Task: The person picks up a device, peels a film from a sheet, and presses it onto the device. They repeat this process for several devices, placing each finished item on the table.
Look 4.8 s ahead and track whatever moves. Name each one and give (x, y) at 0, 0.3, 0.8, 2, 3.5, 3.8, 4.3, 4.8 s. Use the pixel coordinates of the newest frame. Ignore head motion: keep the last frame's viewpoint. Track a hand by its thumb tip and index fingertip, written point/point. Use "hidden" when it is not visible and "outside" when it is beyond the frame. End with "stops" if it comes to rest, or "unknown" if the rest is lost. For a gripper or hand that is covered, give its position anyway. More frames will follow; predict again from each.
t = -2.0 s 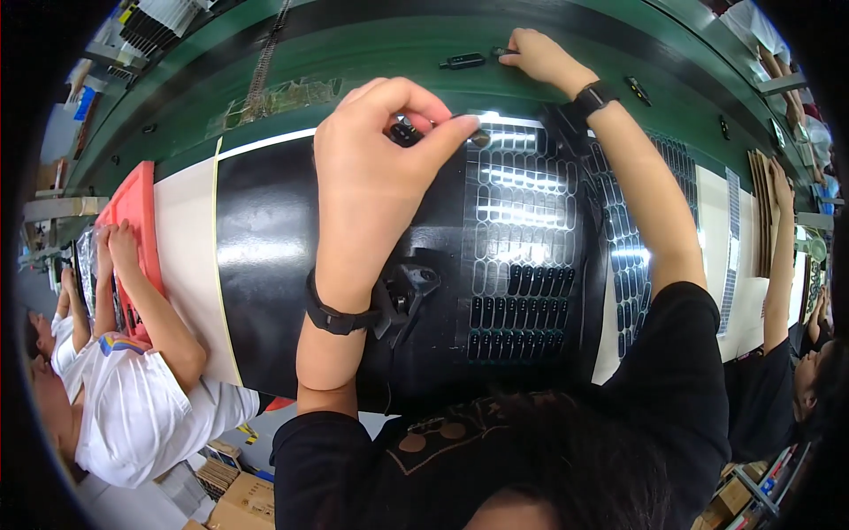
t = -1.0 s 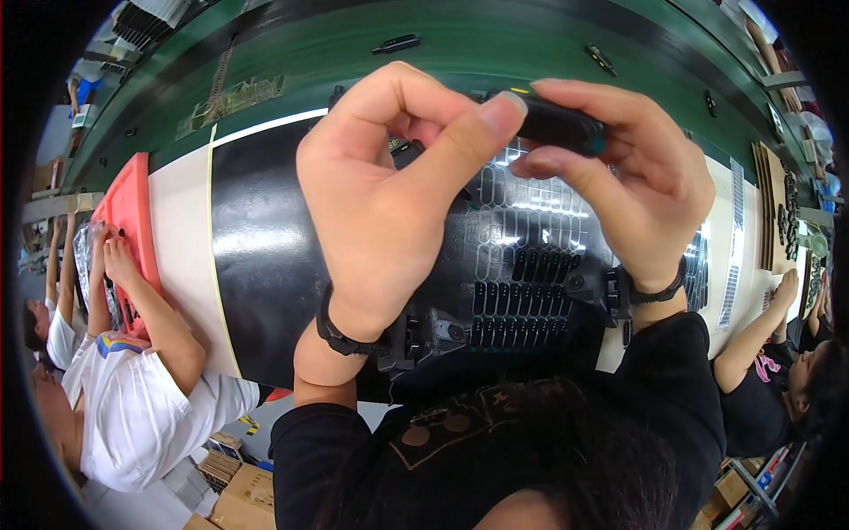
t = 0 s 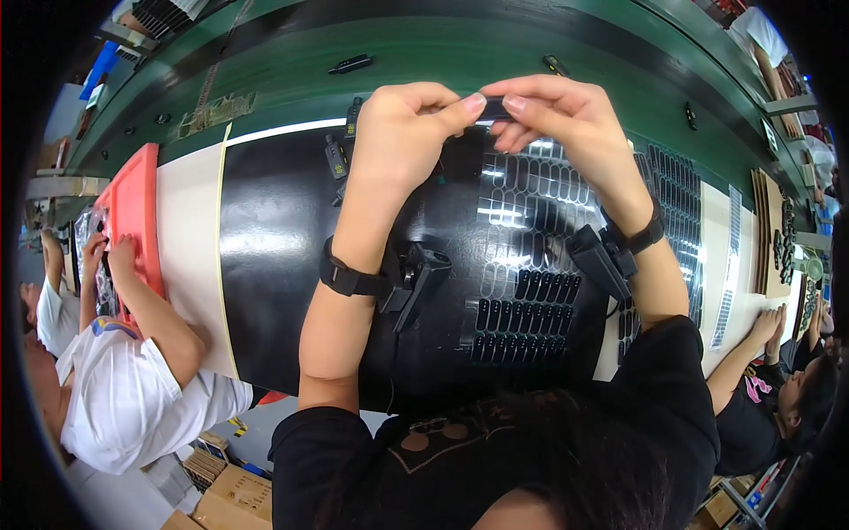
black device with display: (494, 109) (259, 106) stops
black device with display: (554, 65) (530, 59) (507, 55) (570, 150) (501, 107) stops
black device with display: (690, 115) (690, 115) (690, 115) (690, 115) (690, 115) (690, 115) (481, 58) (494, 36)
black oval film: hidden hidden (455, 117) (571, 156) hidden hidden hidden hidden
left hand: (479, 100)/(464, 114) (418, 83)/(405, 89) (436, 115)/(432, 82) (522, 151)/(505, 105) (539, 259)/(530, 252) (556, 294)/(553, 290) (552, 268)/(579, 238) (471, 169)/(439, 64)
right hand: (516, 99)/(488, 89) (509, 49)/(501, 40) (508, 65)/(507, 42) (559, 180)/(558, 118) (539, 176)/(546, 142) (540, 220)/(547, 182) (471, 77)/(480, 46) (510, 30)/(485, 28)

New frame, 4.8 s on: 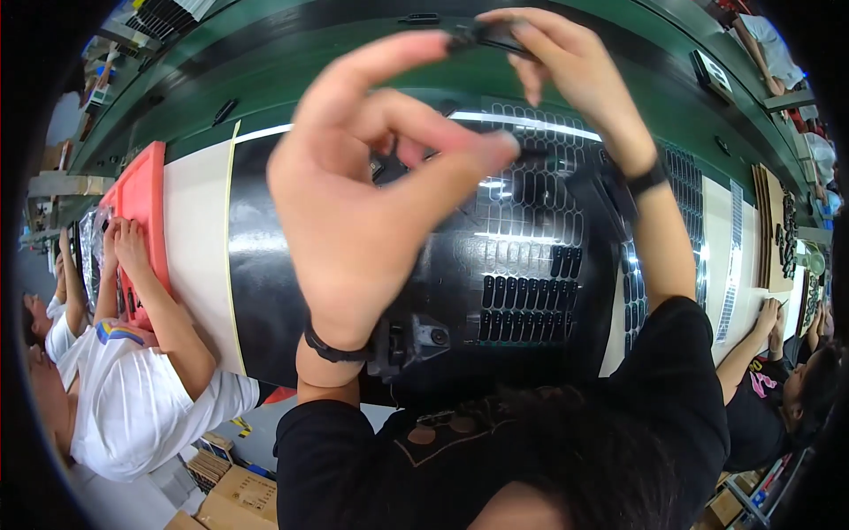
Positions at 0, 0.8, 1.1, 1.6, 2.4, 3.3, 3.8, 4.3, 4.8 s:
black device with display: (497, 36) (557, 154) (560, 154) (494, 103) (273, 73) stops
black device with display: hidden hidden hidden hidden (475, 96) (497, 124) (465, 85) (433, 40) (433, 40)
black oval film: (531, 155) (558, 159) (564, 162) hidden hidden hidden hidden hidden hidden
black oval film: hidden hidden hidden hidden (472, 116) (514, 133) hidden hidden hidden
black oval film: (459, 41) (478, 39) (498, 46) hidden hidden hidden hidden (407, 80) (494, 122)
left hand: (479, 159)/(448, 60) (502, 131)/(460, 51) (517, 144)/(470, 58) (491, 120)/(473, 35) (431, 127)/(378, 52) (466, 128)/(421, 52) (452, 98)/(415, 50) (385, 69)/(366, 64) (443, 111)/(432, 87)
right hand: (513, 30)/(489, 29) (541, 179)/(544, 121) (549, 176)/(551, 122) (517, 98)/(496, 78) (475, 109)/(459, 87) (500, 150)/(492, 94) (487, 97)/(470, 70) (415, 165)/(408, 145) (501, 126)/(491, 71)

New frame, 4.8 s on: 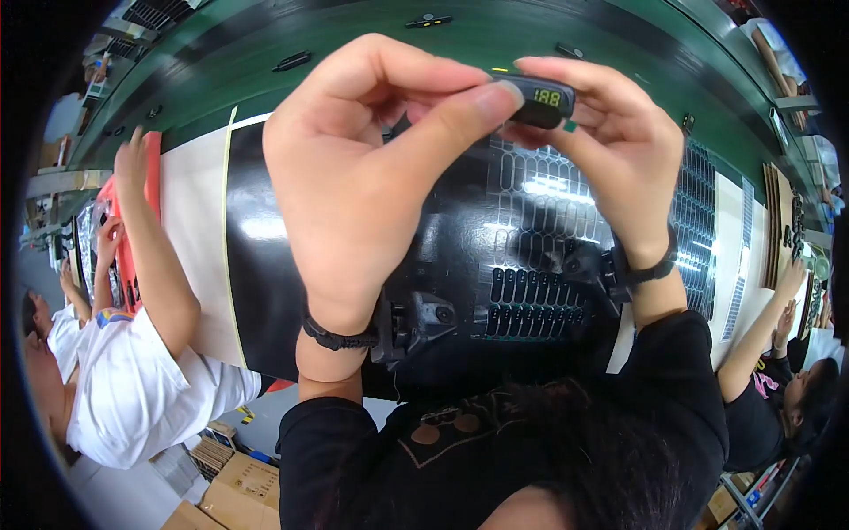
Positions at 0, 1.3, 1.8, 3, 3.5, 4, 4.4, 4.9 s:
black device with display: (533, 98) (525, 93) (524, 105) hidden (527, 64) (527, 64) (527, 64) hidden
black device with display: (568, 52) (568, 52) (568, 52) (567, 75) (584, 170) (617, 161) (603, 157) (596, 138)
black oval film: (536, 115) (534, 96) hidden hidden hidden hidden hidden hidden
black oval film: hidden hidden hidden hidden hidden (619, 194) (608, 166) (603, 145)
black oval film: hidden hidden hidden hidden hidden (542, 17) (511, 21) hidden
left hand: (478, 98)/(467, 69) (492, 87)/(487, 82) (498, 109)/(506, 77) (561, 194)/(558, 179) (605, 277)/(608, 268) (567, 161)/(500, 29) (549, 127)/(476, 34) (570, 157)/(539, 22)
right hand: (536, 118)/(528, 56) (528, 116)/(527, 71) (534, 122)/(535, 84) (588, 59)/(578, 71) (587, 163)/(574, 162) (589, 187)/(607, 127) (578, 188)/(604, 128) (580, 162)/(598, 106)

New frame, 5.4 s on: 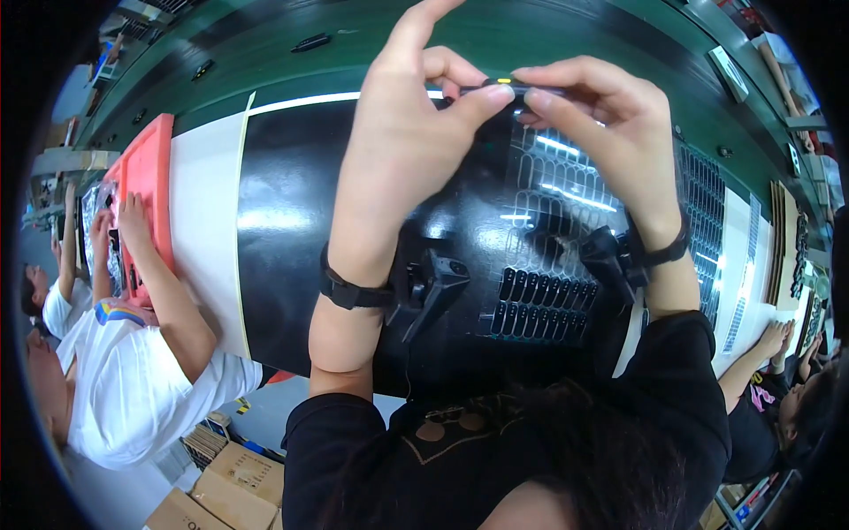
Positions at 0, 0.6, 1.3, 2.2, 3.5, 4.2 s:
black device with display: (515, 93) hidden hidden (211, 74) stops
black device with display: hidden (493, 42) outside (583, 130) (534, 104) (295, 14)
black device with display: hidden hidden hidden (581, 79) hidden (429, 47)
black oval film: hidden (376, 8) (489, 83) (593, 136) hidden hidden
black oval film: hidden (322, 66) hidden hidden hidden (362, 75)
left hand: (506, 89)/(461, 3) (391, 38)/(360, 15) (408, 65)/(395, 60) (534, 102)/(530, 112) (523, 98)/(496, 98) (397, 62)/(381, 31)
right hand: (541, 101)/(524, 73) (485, 25)/(480, 9) (486, 35)/outside (572, 158)/(590, 94) (565, 126)/(543, 85) (422, 62)/(433, 36)

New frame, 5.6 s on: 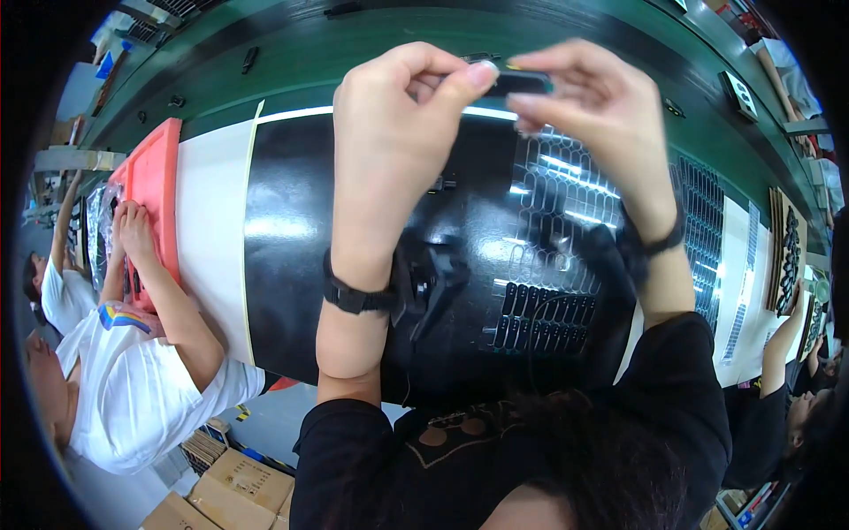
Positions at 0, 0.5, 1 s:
black device with display: (515, 82) (405, 27) hidden
left hand: (485, 81)/(462, 68) (445, 92)/(429, 82) (530, 298)/(529, 293)
right hand: (524, 105)/(514, 64) (424, 48)/(432, 40) (532, 231)/(542, 219)

